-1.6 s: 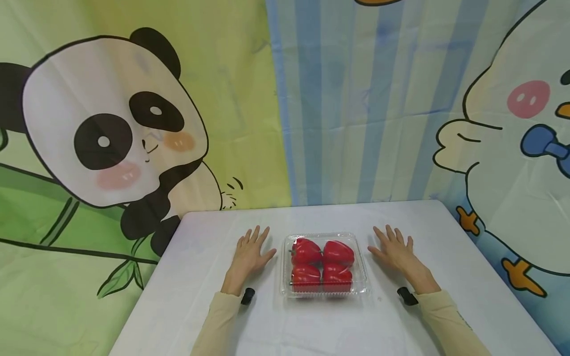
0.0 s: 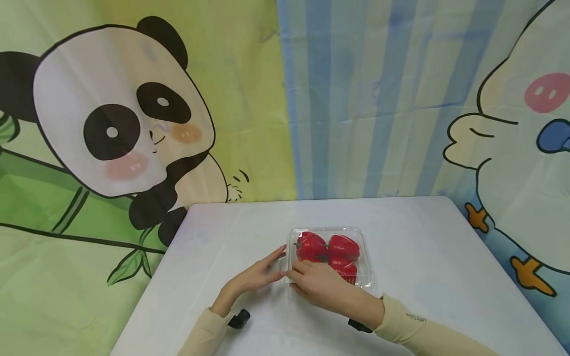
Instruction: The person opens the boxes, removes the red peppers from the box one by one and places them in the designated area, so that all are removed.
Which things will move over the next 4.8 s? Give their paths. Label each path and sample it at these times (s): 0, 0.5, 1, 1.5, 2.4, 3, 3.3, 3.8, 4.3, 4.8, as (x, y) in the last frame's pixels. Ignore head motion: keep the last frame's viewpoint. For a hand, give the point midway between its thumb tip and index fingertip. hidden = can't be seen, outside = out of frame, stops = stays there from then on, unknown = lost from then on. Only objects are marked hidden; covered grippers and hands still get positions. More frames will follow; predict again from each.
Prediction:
left hand: (283, 260) (283, 267) (283, 269) (283, 282) (285, 283) (285, 285) (283, 285) (283, 285) (284, 285) (283, 267)

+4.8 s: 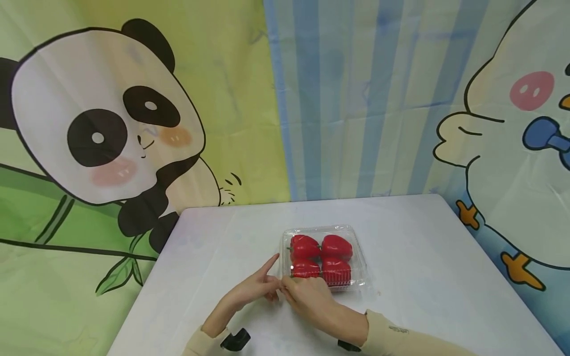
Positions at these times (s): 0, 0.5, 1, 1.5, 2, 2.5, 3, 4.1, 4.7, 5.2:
clear plastic clamshell box: (322, 257) (321, 257) (321, 256) (320, 254) (319, 247) stops
left hand: (277, 270) (280, 259) (282, 249) stops
right hand: (282, 292) (303, 288) (335, 270) (361, 239) (359, 205) (352, 203) (350, 217) (348, 221) stops

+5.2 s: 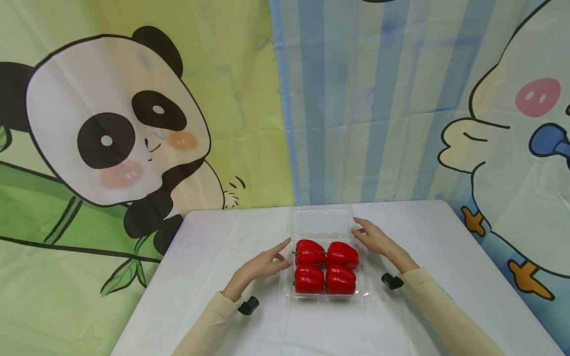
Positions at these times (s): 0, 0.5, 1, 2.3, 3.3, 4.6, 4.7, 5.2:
right hand: (352, 226) (352, 225) (350, 227) (340, 246) (338, 263) stops

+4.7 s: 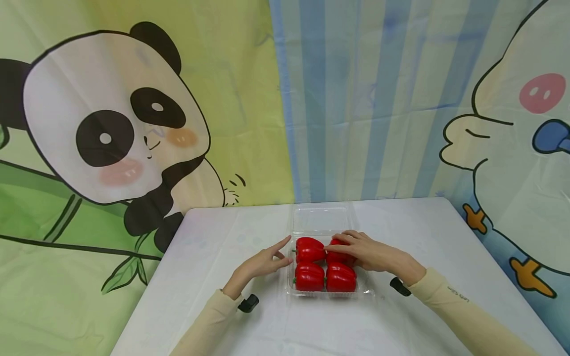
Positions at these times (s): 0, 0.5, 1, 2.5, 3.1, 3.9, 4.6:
red bell pepper: (342, 252) (342, 250) (343, 248) (349, 239) (354, 236) (360, 233) (369, 230)
right hand: (339, 260) (340, 258) (341, 255) (346, 245) (351, 241) (358, 238) (366, 234)

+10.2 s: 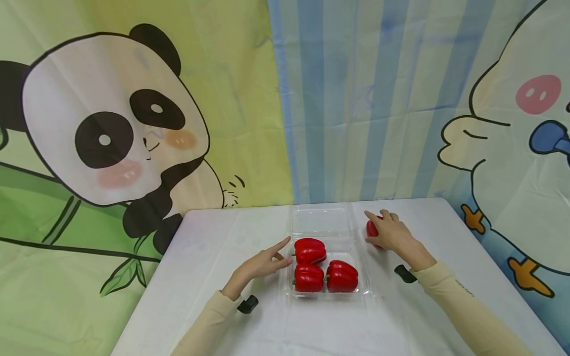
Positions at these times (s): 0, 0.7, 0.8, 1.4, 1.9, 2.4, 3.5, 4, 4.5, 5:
right hand: (365, 228) (361, 228) (361, 228) (350, 234) (338, 241) (329, 247) (312, 259) (308, 263) stops

